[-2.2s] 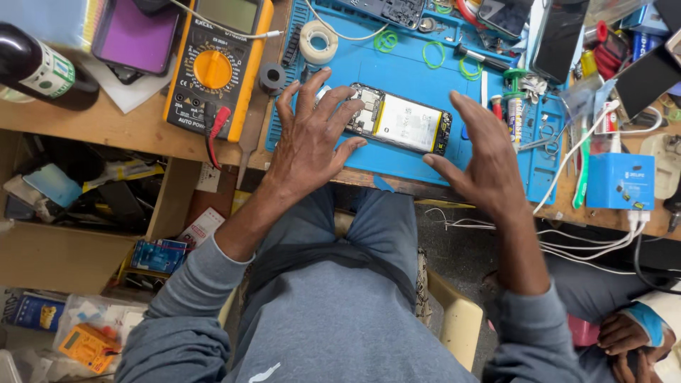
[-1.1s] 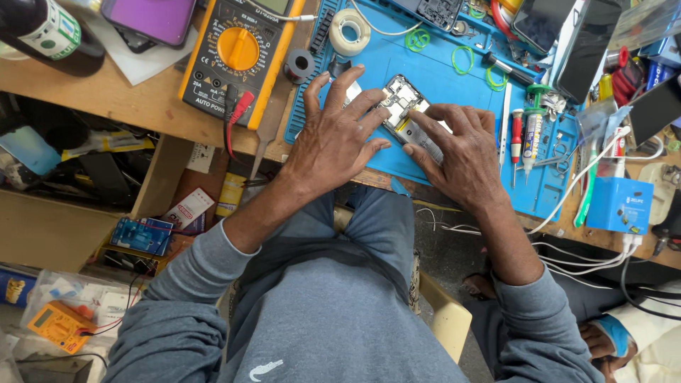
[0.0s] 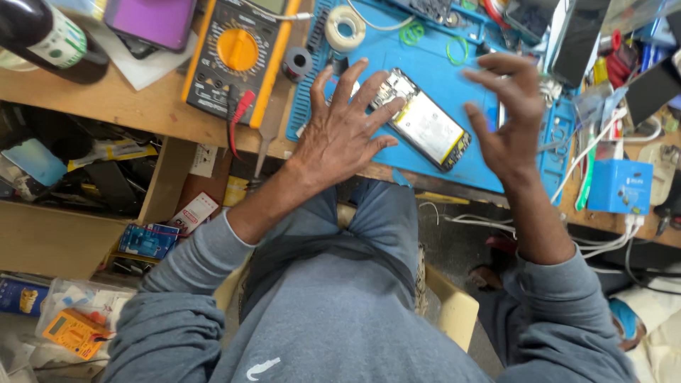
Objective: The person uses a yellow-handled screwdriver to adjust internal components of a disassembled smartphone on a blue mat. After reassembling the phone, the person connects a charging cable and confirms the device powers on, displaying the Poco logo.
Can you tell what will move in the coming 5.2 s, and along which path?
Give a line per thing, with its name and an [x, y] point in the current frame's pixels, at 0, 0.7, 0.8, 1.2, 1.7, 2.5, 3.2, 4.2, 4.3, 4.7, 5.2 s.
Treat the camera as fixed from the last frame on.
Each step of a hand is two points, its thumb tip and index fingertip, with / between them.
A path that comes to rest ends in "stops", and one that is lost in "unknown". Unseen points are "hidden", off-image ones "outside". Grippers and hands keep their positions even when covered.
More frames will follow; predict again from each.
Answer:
left hand: [396, 141]/[403, 97] [413, 170]/[418, 132] [412, 170]/[416, 132] [410, 169]/[411, 134] [411, 171]/[412, 136] [394, 144]/[387, 99] [397, 143]/[387, 97] [394, 142]/[388, 97] [395, 141]/[387, 94] [393, 113]/[395, 72] [392, 154]/[389, 109]
right hand: [452, 103]/[454, 72] [476, 158]/[467, 141] [475, 158]/[466, 142] [477, 162]/[465, 147] [473, 160]/[460, 145] [440, 99]/[427, 80] [424, 102]/[401, 85] [422, 102]/[403, 86] [424, 101]/[401, 85] [431, 105]/[410, 79] [417, 154]/[438, 108]

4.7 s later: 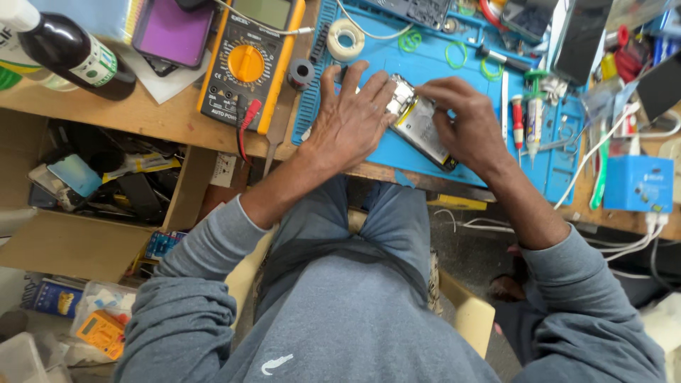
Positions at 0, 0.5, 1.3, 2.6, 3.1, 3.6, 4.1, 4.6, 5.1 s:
black Poco smartphone with open back: [421, 122] [421, 120] [436, 91] [427, 92] [475, 247] [530, 161] [468, 134] [394, 87] [391, 89]
white charging cable: hidden hidden hidden hidden [553, 286] [520, 274] [551, 291] [465, 286] [461, 215]
left hand: [394, 115]/[394, 75] [390, 152]/[385, 109] [423, 146]/[425, 109] [425, 130]/[426, 81] [466, 255]/[480, 247] [506, 178]/[524, 168] [453, 152]/[467, 138] [387, 109]/[389, 86] [398, 113]/[389, 90]
right hand: [429, 105]/[407, 81] [421, 154]/[439, 108] [457, 118]/[461, 98] [476, 243]/[474, 250] [535, 302]/[521, 298] [519, 320]/[509, 283] [580, 349]/[594, 333] [579, 289]/[625, 282] [458, 185]/[462, 176]

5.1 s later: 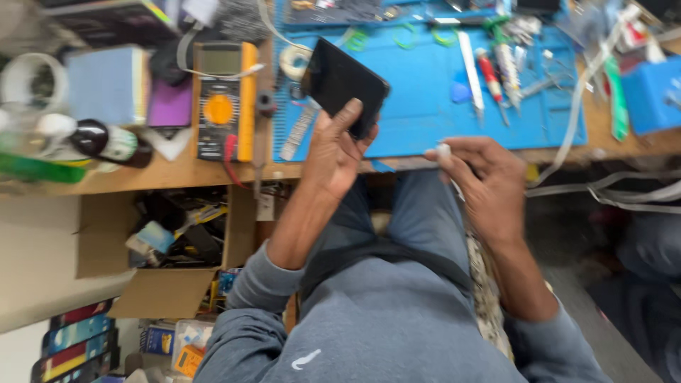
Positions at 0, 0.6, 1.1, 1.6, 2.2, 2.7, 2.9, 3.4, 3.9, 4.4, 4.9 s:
black Poco smartphone with open back: [346, 87] [370, 88] [373, 92] [371, 91] [374, 93] [420, 79] [447, 98] [424, 70] [435, 74] [451, 93] [459, 122]
white charging cable: [455, 185] [435, 191] [513, 187] [513, 187] [515, 192] [465, 198] [464, 194] [460, 187] [466, 191] [479, 231] [500, 272]
left hand: [356, 106]/[349, 89] [382, 108]/[373, 91] [385, 112]/[377, 95] [391, 116]/[374, 96] [400, 126]/[376, 94] [425, 141]/[413, 78] [439, 152]/[431, 82] [415, 140]/[418, 123] [421, 142]/[423, 126] [440, 140]/[440, 122] [478, 161]/[484, 125]
right hand: [441, 156]/[444, 146] [418, 142]/[424, 126] [418, 142]/[424, 127] [419, 144]/[423, 133] [422, 152]/[428, 140] [449, 150]/[452, 126] [444, 154]/[448, 135] [433, 142]/[437, 122] [436, 141]/[436, 124] [440, 146]/[440, 122] [547, 168]/[610, 129]

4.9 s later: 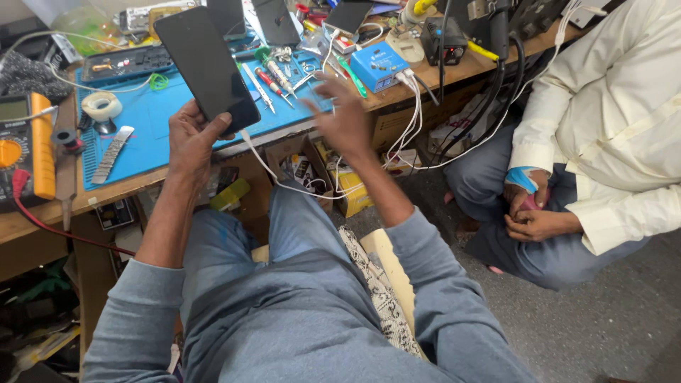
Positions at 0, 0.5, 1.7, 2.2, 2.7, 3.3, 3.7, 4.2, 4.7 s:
black Poco smartphone with open back: [208, 71] [207, 74] [283, 120] [291, 130] [293, 142] [297, 143] [299, 143] [306, 133] [299, 137]
white charging cable: [317, 196] [321, 192] [334, 194] [341, 211] stops
left hand: [239, 99]/[234, 76] [240, 105]/[234, 82] [304, 156]/[300, 130] [292, 147]/[291, 130] [279, 155]/[283, 139] [281, 138]/[288, 120] [262, 141]/[310, 126] [268, 127]/[322, 113] [256, 116]/[294, 98]
right hand: [277, 82]/[297, 48] [348, 80]/outside [305, 140]/[301, 121] [303, 149]/[298, 132] [310, 154]/[300, 142] [314, 149]/[299, 141] [318, 149]/[303, 143] [332, 137]/[307, 133] [325, 141]/[299, 140]

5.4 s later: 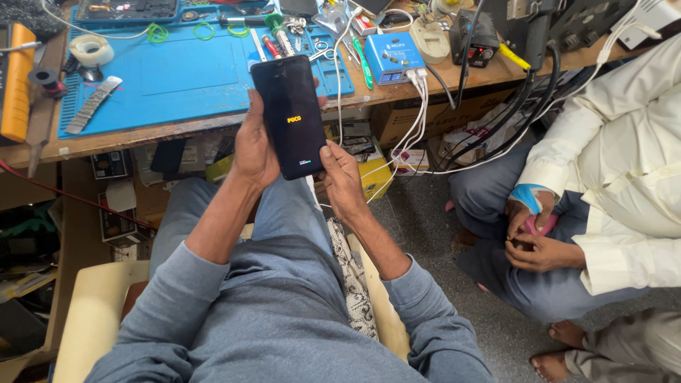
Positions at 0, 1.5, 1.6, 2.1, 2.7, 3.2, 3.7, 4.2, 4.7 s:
left hand: [247, 80]/[304, 65] [259, 64]/[323, 54] [256, 67]/[326, 59] [258, 70]/[323, 61] [258, 71]/[322, 59] [259, 74]/[322, 61] [259, 73]/[321, 61] [259, 71]/[323, 61] [245, 70]/[322, 58]

